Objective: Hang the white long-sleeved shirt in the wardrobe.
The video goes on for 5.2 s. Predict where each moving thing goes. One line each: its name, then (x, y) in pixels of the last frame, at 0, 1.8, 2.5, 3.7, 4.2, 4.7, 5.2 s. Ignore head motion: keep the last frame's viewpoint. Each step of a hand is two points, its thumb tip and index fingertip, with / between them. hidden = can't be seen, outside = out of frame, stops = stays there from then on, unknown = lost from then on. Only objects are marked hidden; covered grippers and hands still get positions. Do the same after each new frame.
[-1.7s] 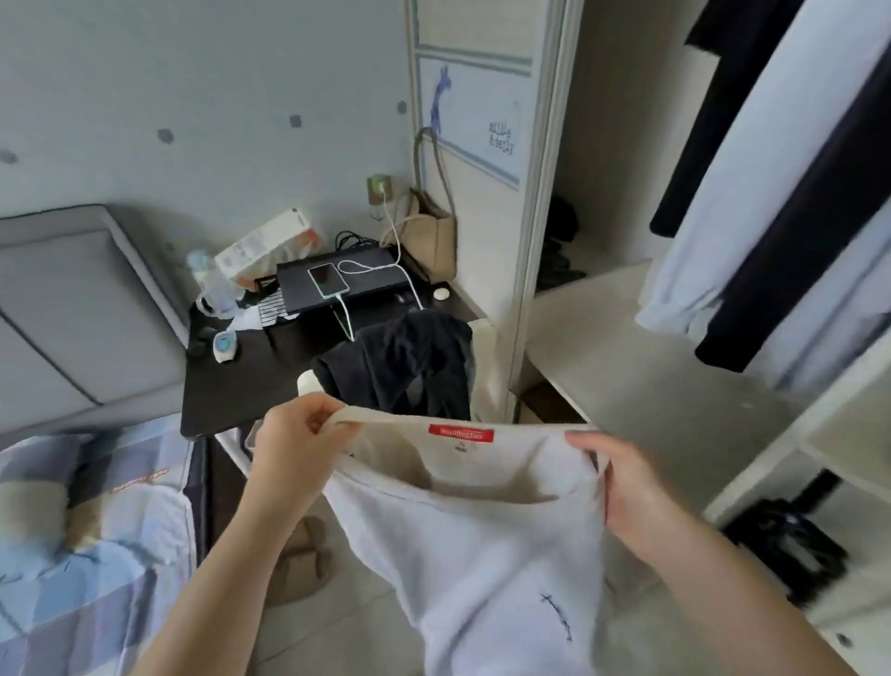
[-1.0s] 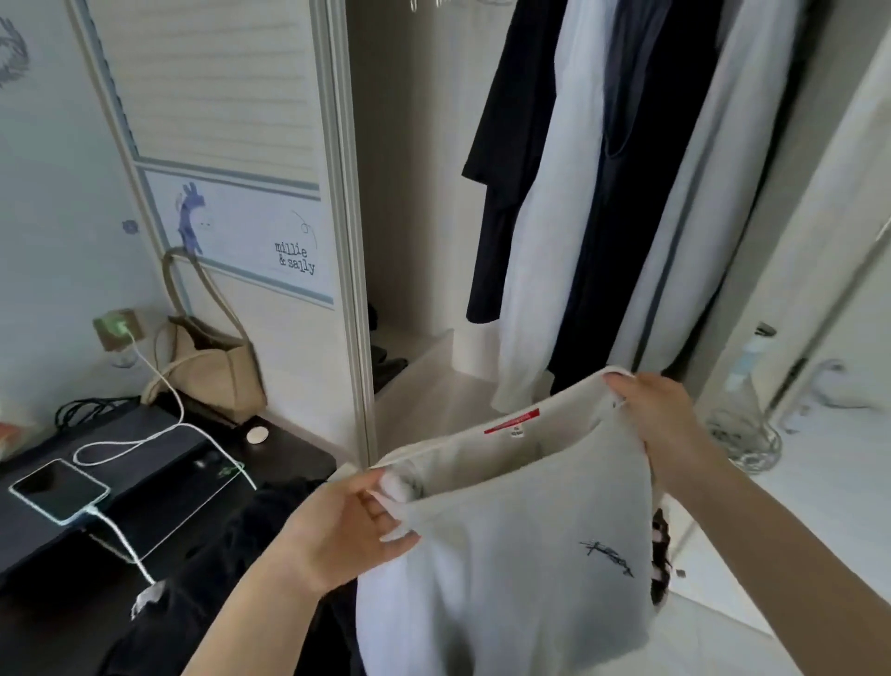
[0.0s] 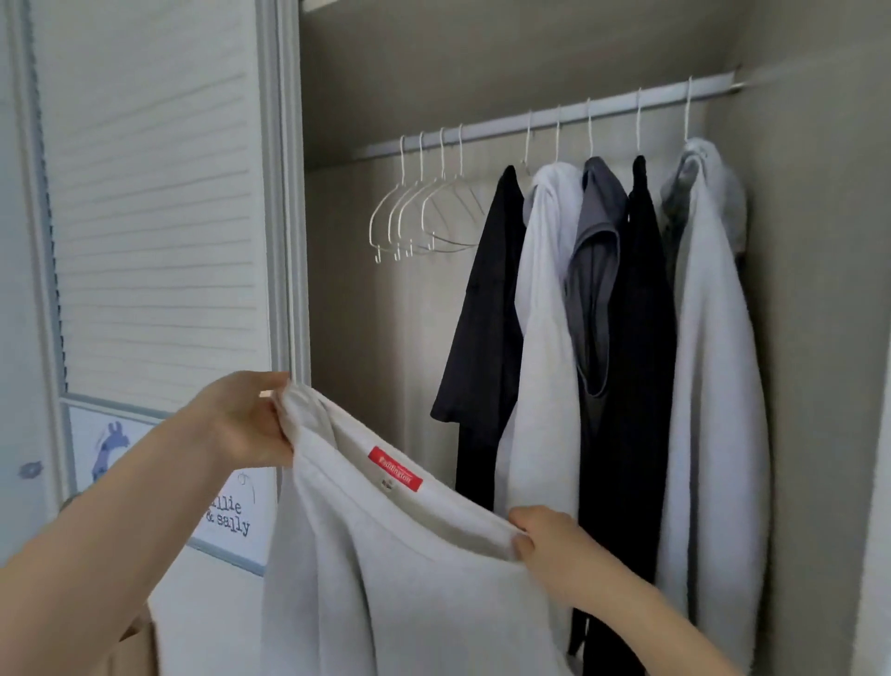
white long-sleeved shirt: (397, 585) (329, 494) outside outside outside outside outside
white wire hanger: (457, 216) (486, 187) (657, 608) hidden outside (707, 500) outside
left hand: (306, 390)/(316, 397) (329, 372)/(319, 381) (312, 432)/(292, 480) (549, 353)/(535, 403) (735, 293)/(624, 357) (528, 317)/(458, 384) (586, 416)/(491, 466)
right hand: (516, 536)/(517, 557) (441, 170)/(451, 170) (595, 407)/(534, 453) outside outside outside (844, 448)/outside

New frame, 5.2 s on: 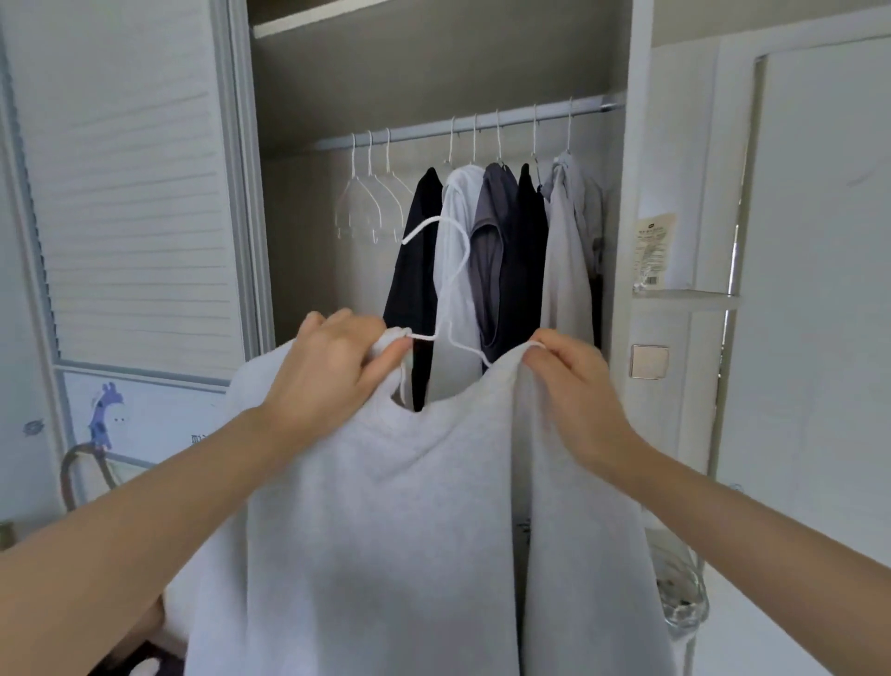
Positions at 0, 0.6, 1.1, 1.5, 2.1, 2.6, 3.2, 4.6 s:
white long-sleeved shirt: (418, 523) (441, 507) (412, 493) (388, 443) (288, 391) (345, 385) (401, 349) (392, 300)
white wire hanger: (439, 362) (435, 323) (388, 321) (338, 287) (299, 227) (378, 213) (409, 207) (410, 183)
left hand: (406, 336)/(364, 365) (308, 320)/(289, 343) (310, 325)/(297, 346) (302, 305)/(298, 309) (353, 402)/(301, 289) (327, 361)/(336, 364) (380, 335)/(385, 334) (376, 288)/(373, 301)
right hand: (528, 348)/(553, 377) (578, 368)/(588, 400) (545, 358)/(526, 393) (458, 284)/(436, 311) (353, 230)/(341, 224) (406, 204)/(399, 205) (438, 190)/(441, 195) (411, 183)/(415, 186)

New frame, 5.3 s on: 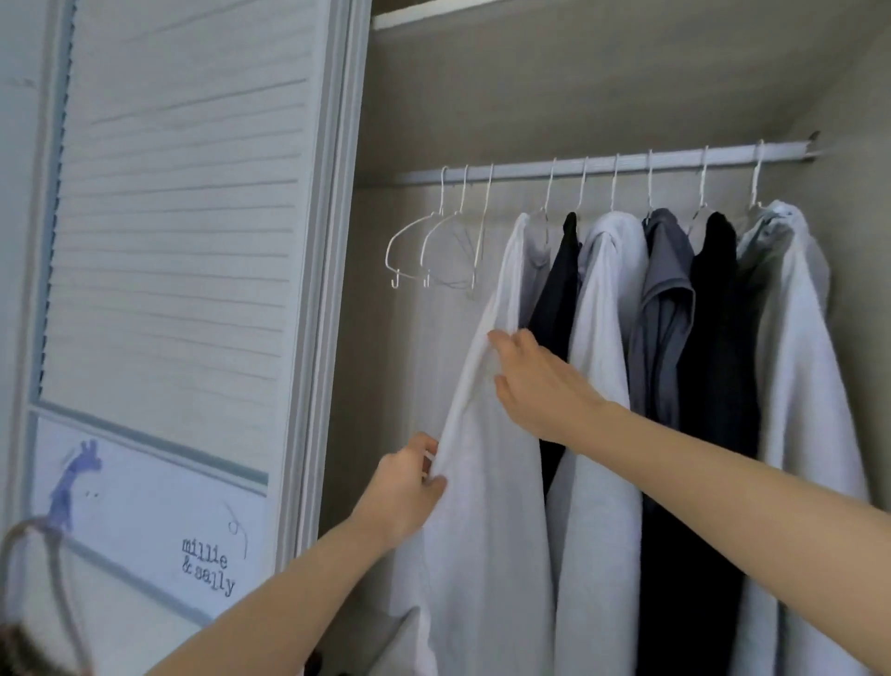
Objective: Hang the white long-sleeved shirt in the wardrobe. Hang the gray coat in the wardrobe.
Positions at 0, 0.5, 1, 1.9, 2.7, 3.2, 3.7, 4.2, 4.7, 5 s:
white long-sleeved shirt: (487, 488) outside stops
left hand: (439, 474)/(439, 461) outside unknown
right hand: (507, 372)/(495, 330) outside/(432, 600) unknown

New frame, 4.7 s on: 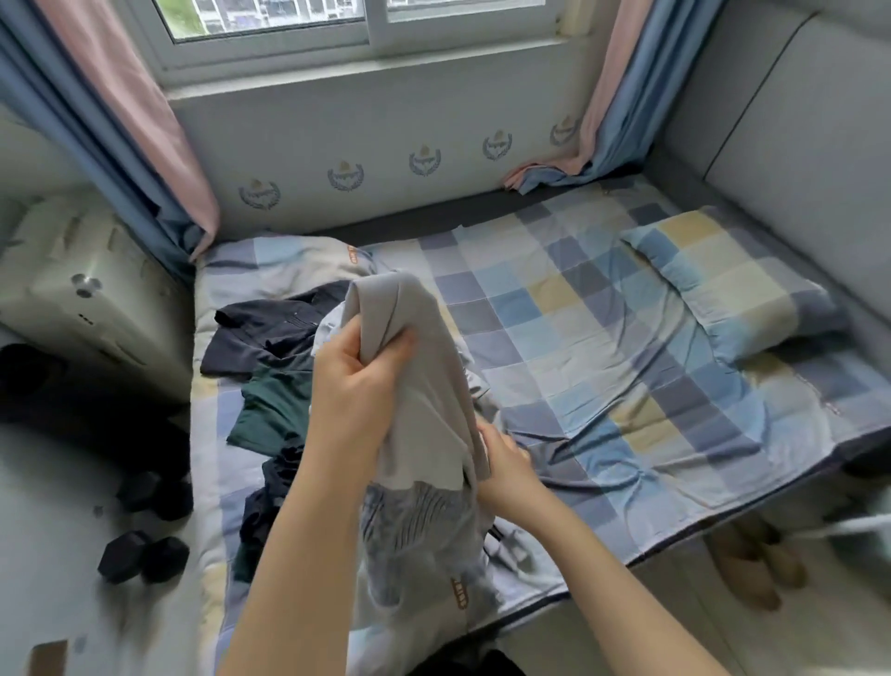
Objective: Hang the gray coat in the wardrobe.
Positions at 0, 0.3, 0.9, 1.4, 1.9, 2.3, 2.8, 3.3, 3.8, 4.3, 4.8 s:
gray coat with knit panels: (411, 446) (413, 400) (482, 447) (532, 509) (696, 624) outside hidden hidden hidden hidden hidden
left hand: (412, 330)/(422, 317) (403, 280)/(395, 233) (313, 302)/(301, 319) (481, 455)/(405, 418) (706, 510)/(719, 501) outside outside unknown
right hand: (457, 469)/(459, 416) (436, 518)/(446, 480) (591, 351)/(570, 376) (598, 353)/(592, 396) (825, 561)/(782, 604) outside unknown

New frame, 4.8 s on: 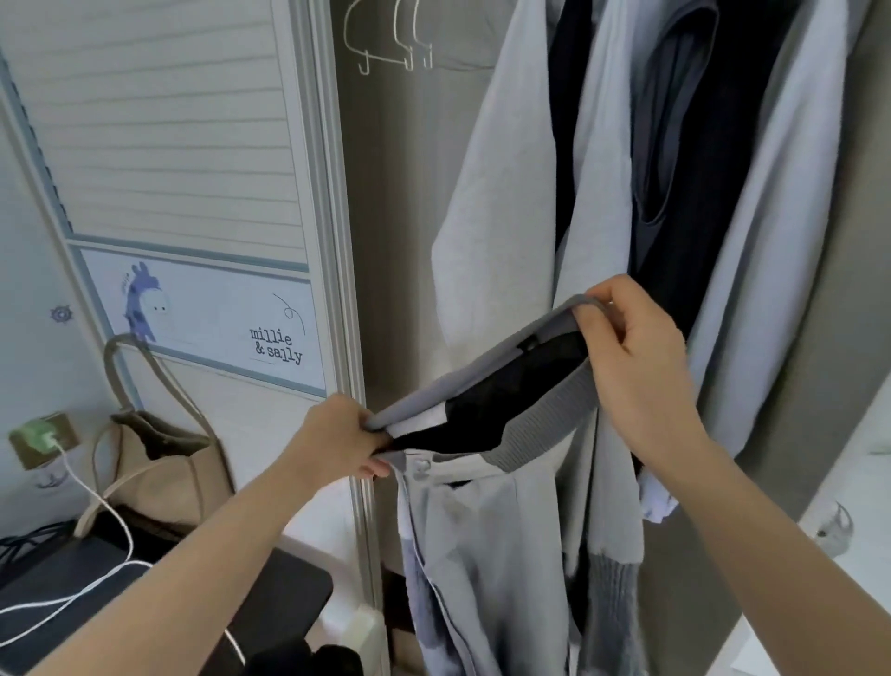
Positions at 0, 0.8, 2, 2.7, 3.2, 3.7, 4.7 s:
gray coat with knit panels: (508, 516) (439, 400) (341, 254) (337, 252) (341, 302) (379, 412) (409, 424)
white wire hanger: (439, 35) (439, 35) (465, 9) outside outside (572, 0) outside
left hand: (380, 442)/(384, 453) (347, 371)/(355, 383) (327, 134)/(308, 161) (327, 139)/(297, 160) (341, 197)/(335, 209) (370, 282)/(353, 310) (383, 249)/(372, 275)
right hand: (582, 301)/(569, 318) (474, 253)/(470, 265) outside unknown

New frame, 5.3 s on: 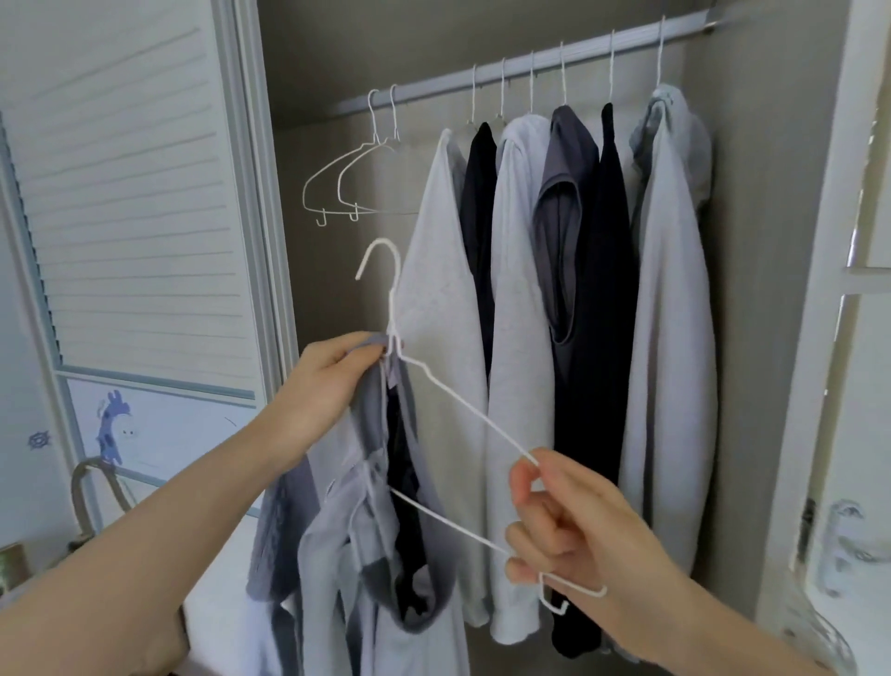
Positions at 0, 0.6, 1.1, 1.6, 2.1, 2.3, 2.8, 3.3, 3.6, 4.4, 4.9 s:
gray coat with knit panels: (362, 537) (365, 545) (339, 561) (330, 564) (372, 570) (400, 587) (399, 551) (393, 543) (383, 532) (433, 377) (307, 345)
white wire hanger: (432, 446) (452, 458) (402, 428) (281, 408) (297, 423) (387, 409) (386, 357) (406, 332) (372, 328) (378, 149) hidden
left hand: (376, 339)/(409, 348) (426, 338)/(364, 372) (367, 323)/(324, 376) (254, 349)/(208, 404) (288, 378)/(254, 434) (396, 376)/(346, 426) (311, 344)/(259, 398) (341, 328)/(270, 370) (296, 323)/(231, 372) (332, 294)/(340, 281) (308, 317)/(249, 222)
right hand: (533, 461)/(519, 509) (526, 435)/(440, 479) (427, 646)/(428, 639) (499, 493)/(494, 489) (534, 397)/(545, 416) (467, 377)/(468, 396) (549, 340)/(549, 357) (487, 359)/(470, 352) (517, 366)/(547, 400) (428, 157)/(424, 166) unknown

